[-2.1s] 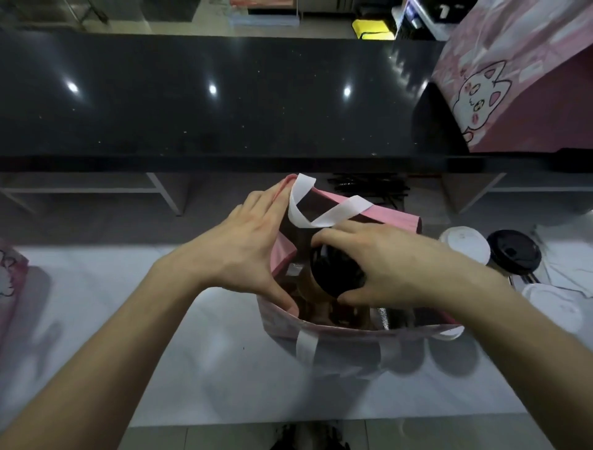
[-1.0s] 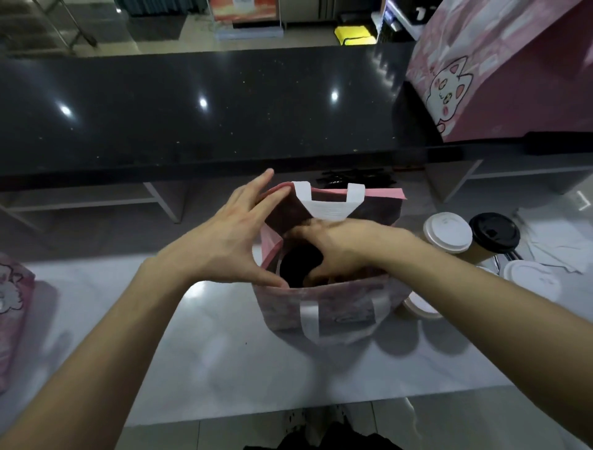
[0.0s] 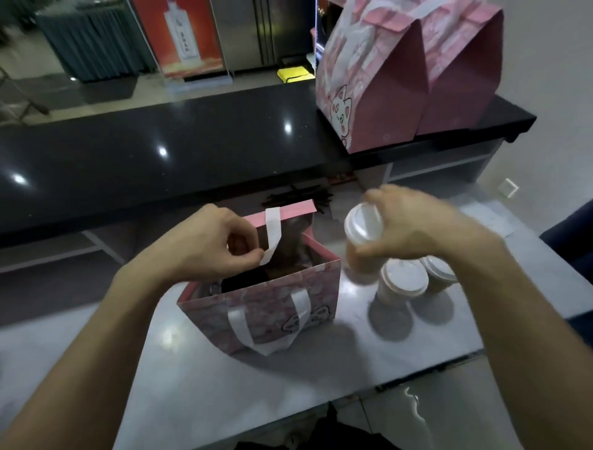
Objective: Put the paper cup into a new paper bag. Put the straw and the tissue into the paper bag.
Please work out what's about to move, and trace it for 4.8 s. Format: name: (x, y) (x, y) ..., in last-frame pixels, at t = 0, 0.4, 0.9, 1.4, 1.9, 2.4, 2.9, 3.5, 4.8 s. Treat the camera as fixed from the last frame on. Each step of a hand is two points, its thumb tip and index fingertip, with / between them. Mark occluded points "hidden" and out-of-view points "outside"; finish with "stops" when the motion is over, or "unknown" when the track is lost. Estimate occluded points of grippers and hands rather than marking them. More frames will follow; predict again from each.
pink cat-print bag with white handles: (267, 292) (273, 287) (276, 287) (278, 285) (278, 283) (278, 282) (282, 288) (218, 290) (218, 290)
brown paper cup with white lid: (366, 237) (293, 184) (267, 246) (279, 267) (283, 275) (278, 279) (278, 269) hidden hidden
wrapped black straws: hidden hidden hidden hidden hidden hidden hidden (458, 239) (493, 202)
left hand: (266, 253)/(256, 261) (250, 289)/(258, 218) (254, 310)/(233, 199) (246, 313)/(236, 198) (243, 313)/(238, 197) (242, 308)/(238, 195) (241, 270)/(250, 223) (383, 225)/(377, 199) (469, 195)/(467, 202)
right hand: (354, 256)/(365, 216) (277, 181)/(284, 135) (273, 270)/(262, 226) (294, 283)/(266, 239) (296, 287)/(277, 250) (285, 293)/(280, 259) (273, 253)/(267, 228) (445, 205)/(435, 196) (470, 214)/(473, 213)

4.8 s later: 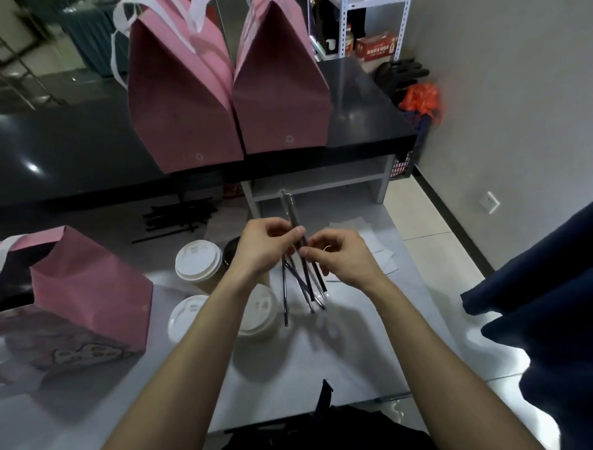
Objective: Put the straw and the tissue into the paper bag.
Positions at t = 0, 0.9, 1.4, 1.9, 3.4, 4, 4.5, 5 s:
pink cat-print bag with white handles: (65, 306) (65, 306) (65, 306) (65, 306) (65, 306) (65, 306) (65, 306) (80, 315)
wrapped black straws: (301, 243) (283, 218) (321, 206) (279, 200) (269, 194) (165, 198) outside outside
white tissue: (361, 243) (346, 242) (340, 242) (296, 221) (285, 193) (207, 233) (1, 200) outside
left hand: (301, 229)/(299, 237) (281, 210)/(289, 215) (336, 224)/(330, 217) (294, 213)/(287, 216) (265, 178)/(270, 183) (166, 190)/(184, 197) outside outside
right hand: (301, 251)/(306, 250) (352, 247)/(352, 247) (359, 218)/(354, 220) (344, 253)/(344, 249) (291, 201)/(290, 211) (203, 216)/(218, 230) outside/(17, 199) outside

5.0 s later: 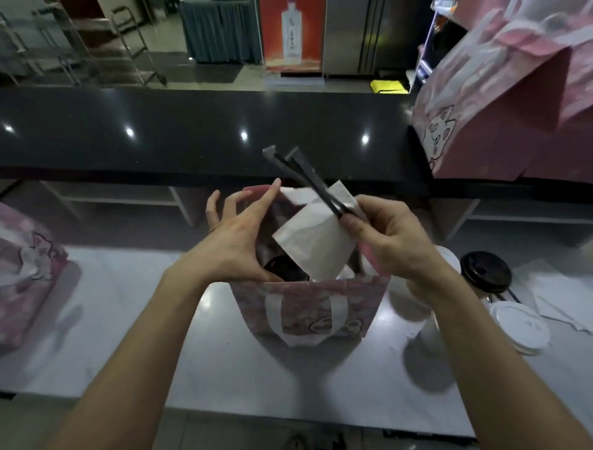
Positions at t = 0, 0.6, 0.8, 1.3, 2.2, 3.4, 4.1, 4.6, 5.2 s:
pink cat-print bag with white handles: (310, 288) (308, 282) (306, 285) (309, 285) (306, 277) (306, 276) (306, 270) (306, 273) (304, 275)
wrapped black straws: (320, 188) (293, 223) (300, 229) hidden hidden hidden hidden hidden hidden
left hand: (291, 284)/(279, 180) (280, 289)/(265, 177) (279, 291)/(265, 181) (272, 238)/(263, 206) (266, 261)/(253, 220) (270, 257)/(261, 205) (266, 242)/(258, 218) (262, 240)/(263, 226) (266, 245)/(267, 233)
right hand: (342, 219)/(335, 224) (336, 217)/(320, 216) (332, 224)/(321, 222) (348, 221)/(344, 214) (360, 264)/(358, 225) (357, 250)/(374, 217) (352, 247)/(358, 235) (354, 245)/(357, 230) (352, 246)/(353, 238)

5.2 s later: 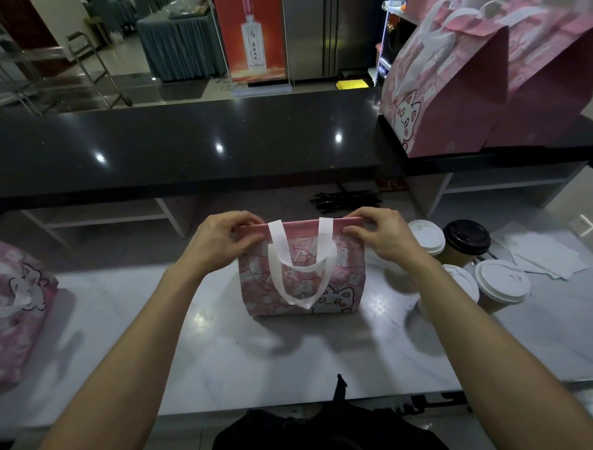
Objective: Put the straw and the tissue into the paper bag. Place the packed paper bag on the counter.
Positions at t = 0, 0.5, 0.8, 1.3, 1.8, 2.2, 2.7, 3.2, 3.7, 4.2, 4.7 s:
pink cat-print bag with white handles: (301, 266) (298, 268) (302, 270) (310, 273) (305, 276) (305, 278) (303, 280) (303, 284) (296, 295) (291, 291) (292, 288)
left hand: (262, 239)/(261, 228) (256, 240)/(270, 226) (316, 231)/(318, 205) (327, 235)/(323, 206) (247, 246)/(252, 238) (248, 246)/(248, 240) (288, 247)/(287, 237) (257, 228)/(236, 233) (238, 280)/(248, 265) (277, 371)/(249, 289) (292, 362)/(255, 293)
right hand: (344, 228)/(343, 221) (335, 243)/(345, 208) (347, 283)/(365, 253) (352, 281)/(356, 267) (350, 230)/(351, 230) (351, 236)/(350, 235) (318, 246)/(319, 237) (339, 232)/(346, 247) (329, 278)/(324, 266) (322, 339)/(346, 282) (320, 360)/(328, 279)

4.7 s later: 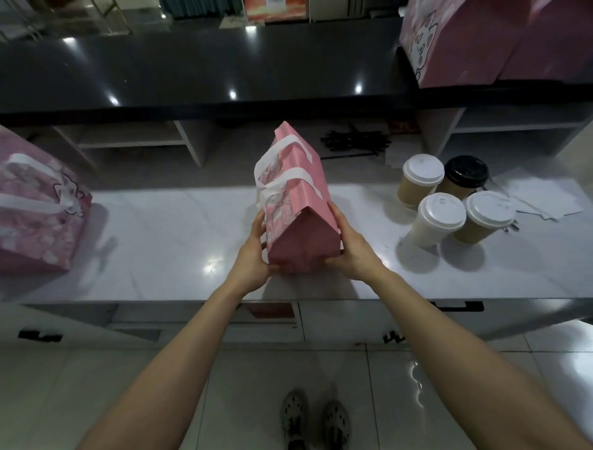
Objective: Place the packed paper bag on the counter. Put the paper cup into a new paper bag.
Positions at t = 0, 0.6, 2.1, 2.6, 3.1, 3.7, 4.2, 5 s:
pink cat-print bag with white handles: (296, 204) (325, 87) (385, 23) stops
pink cat-print bag with white handles: (39, 204) (39, 204) (39, 204) (39, 204) (39, 204) outside (16, 212) (255, 179)
left hand: (293, 267)/(264, 209) (306, 174)/(278, 84) (378, 85)/(349, 20) (356, 92)/(335, 38) (208, 193)/(199, 174) outside outside (196, 192)/(196, 167)
right hand: (316, 262)/(329, 198) (341, 172)/(374, 74) (384, 161)/(386, 140) (373, 160)/(374, 138) (257, 182)/(256, 158) (12, 165)/outside (46, 148)/(47, 152) (313, 146)/(308, 143)

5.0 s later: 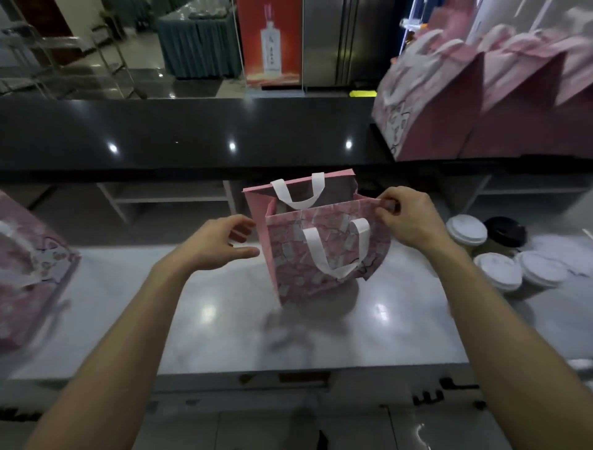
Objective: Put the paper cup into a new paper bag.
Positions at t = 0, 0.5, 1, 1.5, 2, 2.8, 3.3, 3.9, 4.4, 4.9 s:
pink cat-print bag with white handles: (320, 239) (378, 242) (362, 234) (365, 229) (361, 251) (361, 251) (377, 251) (401, 253) (403, 247) (399, 241)
brown paper cup with white lid: (464, 235) (464, 235) (464, 235) (464, 235) (464, 235) (464, 235) (458, 237) (504, 151) (445, 200) (375, 236)
left hand: (259, 252)/(256, 226) (321, 258)/(305, 243) (319, 286)/(310, 282) (309, 282)/(307, 275) (313, 310)/(292, 265) (313, 213)/(309, 207) (357, 226)/(349, 212) (376, 224)/(370, 217) (388, 250)/(379, 168) (389, 260)/(375, 171)
right hand: (378, 209)/(375, 207) (416, 262)/(436, 222) (404, 277)/(404, 275) (406, 286)/(403, 279) (405, 314)/(414, 267) (460, 244)/(445, 225) (459, 250)/(456, 219) (499, 136)/(513, 116) (448, 194)/(434, 168) (381, 242)/(362, 204)

